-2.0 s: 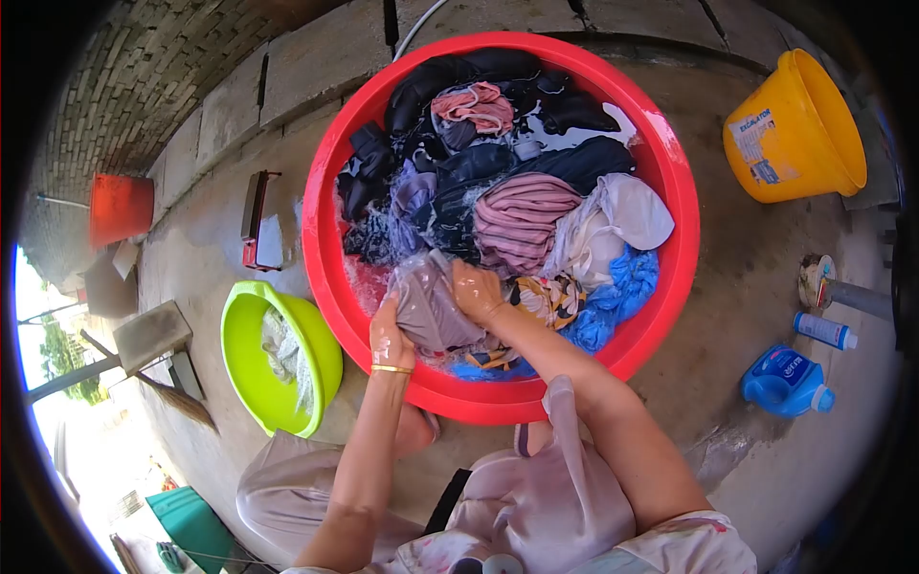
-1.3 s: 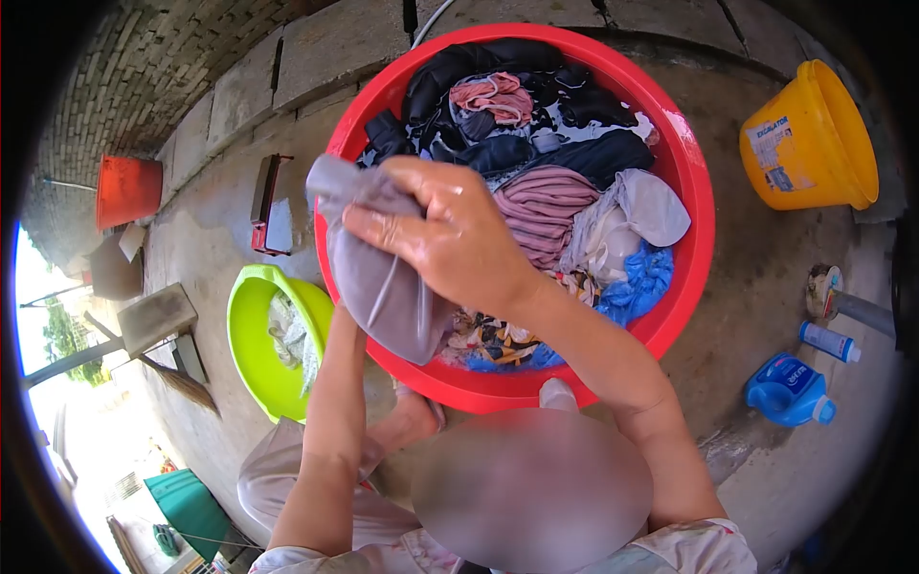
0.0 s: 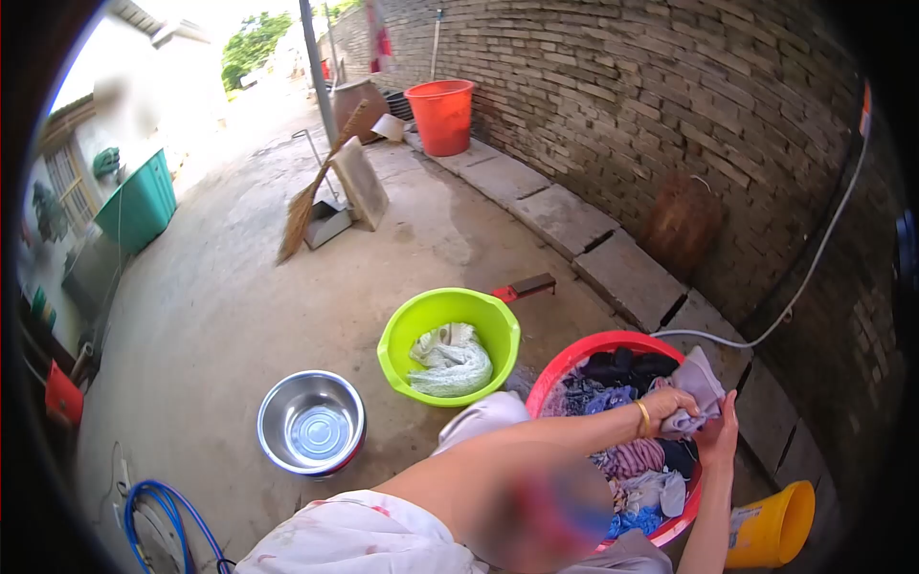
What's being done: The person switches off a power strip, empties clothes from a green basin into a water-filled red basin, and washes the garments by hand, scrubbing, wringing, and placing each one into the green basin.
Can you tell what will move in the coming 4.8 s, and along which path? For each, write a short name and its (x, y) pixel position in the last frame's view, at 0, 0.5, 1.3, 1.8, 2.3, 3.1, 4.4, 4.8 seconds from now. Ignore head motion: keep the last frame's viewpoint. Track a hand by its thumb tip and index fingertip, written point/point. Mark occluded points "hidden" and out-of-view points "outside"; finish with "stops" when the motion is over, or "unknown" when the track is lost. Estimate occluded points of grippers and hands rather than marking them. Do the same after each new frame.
mauve-gray garment: (695, 392) (700, 448) (658, 426) (681, 433) (645, 446) (537, 325) (447, 360) (447, 360)
orange floral garment: (595, 486) (595, 486) (595, 486) (595, 486) (595, 486) (595, 486) (612, 460) (625, 453)
left hand: (696, 414)/(699, 413) (679, 474)/(680, 469) (670, 464)/(665, 432) (697, 421)/(709, 442) (670, 476)/(667, 469) (537, 363)/(530, 327) (594, 436)/(599, 450) (606, 447)/(622, 454)
right hand: (735, 397)/(712, 389) (720, 426)/(715, 411) (692, 408)/(695, 415) (759, 445)/(744, 396) (674, 427)/(679, 428) (649, 484)/(658, 478) (631, 459)/(635, 452) (633, 465)/(646, 457)

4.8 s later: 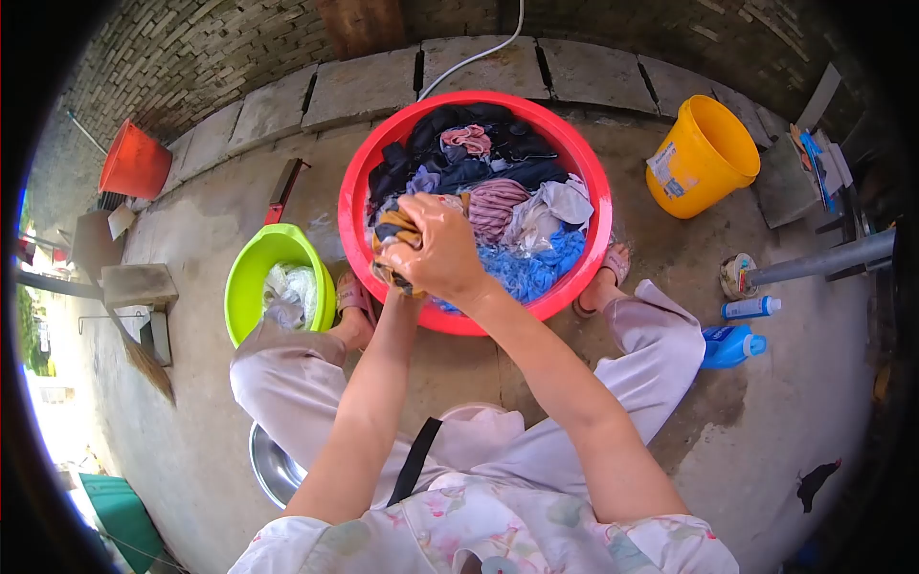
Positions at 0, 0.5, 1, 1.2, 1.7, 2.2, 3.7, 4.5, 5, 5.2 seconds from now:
orange floral garment: (401, 241) (443, 240) (463, 239) (458, 221) (454, 246) (452, 249) (440, 219) (436, 239) (390, 225) (340, 236)
left hand: (413, 241)/(435, 231) (409, 209)/(428, 206) (370, 205)/(377, 225) (347, 185)/(366, 198) (409, 243)/(395, 234) (499, 287)/(500, 277) (438, 247)/(426, 228) (394, 266)/(391, 254) (301, 184)/(309, 163) (245, 121)/(250, 92)
right hand: (392, 253)/(401, 230) (458, 213)/(472, 218) (574, 186)/(564, 193) (585, 167)/(574, 171) (432, 293)/(429, 280) (524, 274)/(527, 271) (492, 208)/(498, 202) (528, 254)/(529, 236) (497, 155)/(483, 154) (405, 50)/(384, 42)

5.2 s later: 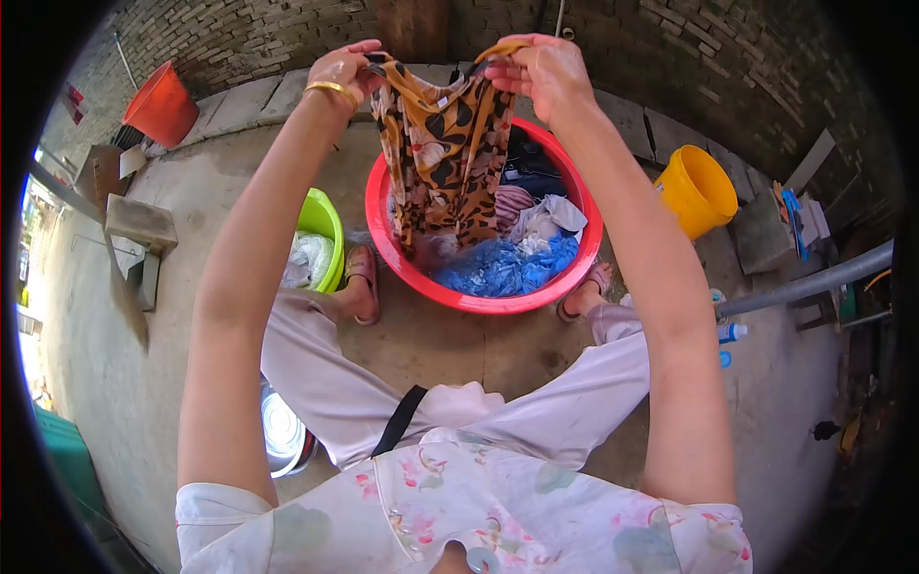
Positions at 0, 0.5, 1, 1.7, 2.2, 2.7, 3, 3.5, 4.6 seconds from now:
orange floral garment: (442, 151) (462, 161) (462, 249) (445, 253) (471, 190) (483, 180) (463, 251) (454, 273) (421, 77)
left hand: (370, 64)/(379, 46) (393, 71)/(397, 67) (459, 250)/(453, 239) (459, 259)/(456, 261) (454, 108)/(460, 114) (501, 63)/(501, 59) (434, 202)/(436, 180) (404, 199)/(409, 181) (452, 162)/(447, 147)
right hand: (517, 55)/(505, 46) (540, 91)/(531, 86) (482, 253)/(486, 249) (478, 254)/(480, 253) (517, 118)/(513, 122) (478, 98)/(484, 84) (470, 240)/(475, 236) (458, 278)/(459, 277) outside

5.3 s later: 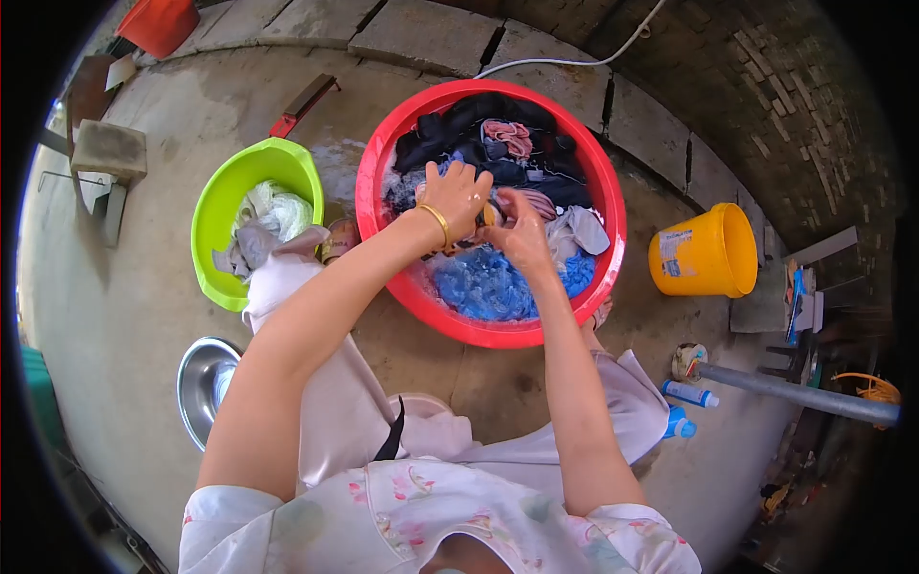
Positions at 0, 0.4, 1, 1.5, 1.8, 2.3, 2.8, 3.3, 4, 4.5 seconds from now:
orange floral garment: (490, 215) (436, 244) (477, 257) (460, 237) (491, 254) (488, 272) (513, 261) (488, 255) (520, 209) (500, 219)
left hand: (479, 221)/(487, 187) (442, 206)/(451, 169) (449, 223)/(433, 223) (474, 198)/(487, 209) (493, 227)/(508, 231) (536, 256)/(522, 244) (530, 214)/(544, 227) (521, 195)/(524, 221) (500, 167)/(522, 190) (482, 135)/(481, 167)
right hand: (482, 238)/(496, 200) (438, 271)/(440, 266) (512, 248)/(501, 226) (485, 297)/(483, 267) (565, 217)/(534, 196) (505, 194)/(512, 177) (555, 183)/(513, 165) (531, 172)/(540, 169) (587, 164)/(596, 142) (528, 211)/(546, 200)

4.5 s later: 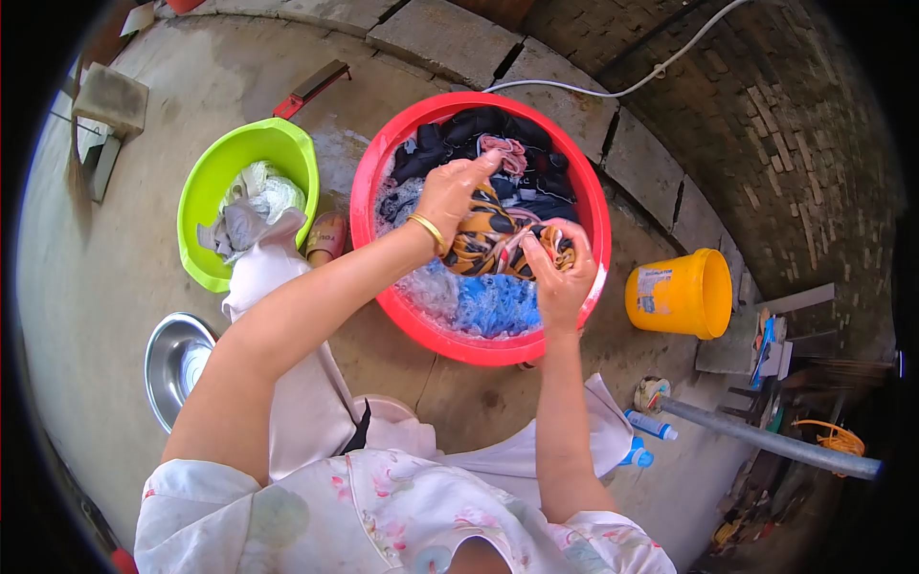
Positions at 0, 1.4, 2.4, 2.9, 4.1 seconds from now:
orange floral garment: (500, 244) (288, 153) (255, 195) stops
small pale lavender-white garment: (429, 291) hidden (474, 266) (445, 261) (448, 266)
left hand: (501, 163)/(493, 193) (418, 319)/(427, 305) (452, 236)/(433, 236) (442, 228)/(447, 243) (444, 235)/(452, 245)
right hand: (533, 243)/(551, 236) (337, 107)/(351, 104) (463, 269)/(466, 260) (465, 240)/(465, 245) (457, 244)/(461, 251)

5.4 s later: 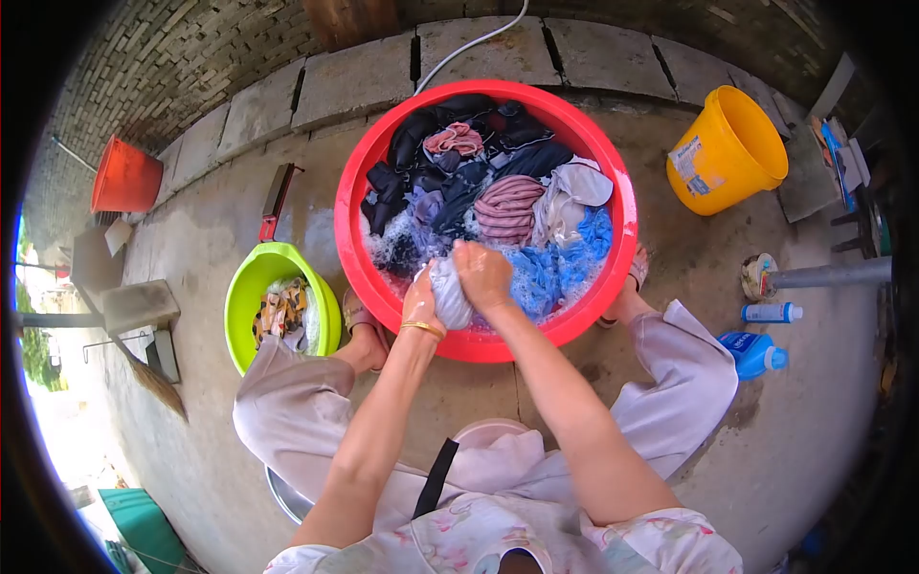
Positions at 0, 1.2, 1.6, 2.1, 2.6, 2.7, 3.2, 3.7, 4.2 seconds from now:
small pale lavender-white garment: (449, 291) (458, 284) (496, 289) (470, 303) (456, 302) (460, 300) (429, 279) (461, 292) (419, 274)
left hand: (431, 256)/(446, 262) (408, 268)/(407, 259) (423, 321)/(424, 309) (432, 324)/(435, 302) (396, 318)/(393, 295) (388, 313)/(386, 292) (349, 261)/(359, 257) (443, 289)/(441, 288) (345, 241)/(355, 240)
right hand: (460, 252)/(468, 265) (529, 287)/(531, 283) (574, 255)/(569, 255) (511, 286)/(513, 283) (522, 289)/(532, 282) (537, 290)/(548, 283) (526, 293)/(531, 290) (476, 283)/(481, 276) (506, 267)/(503, 259)

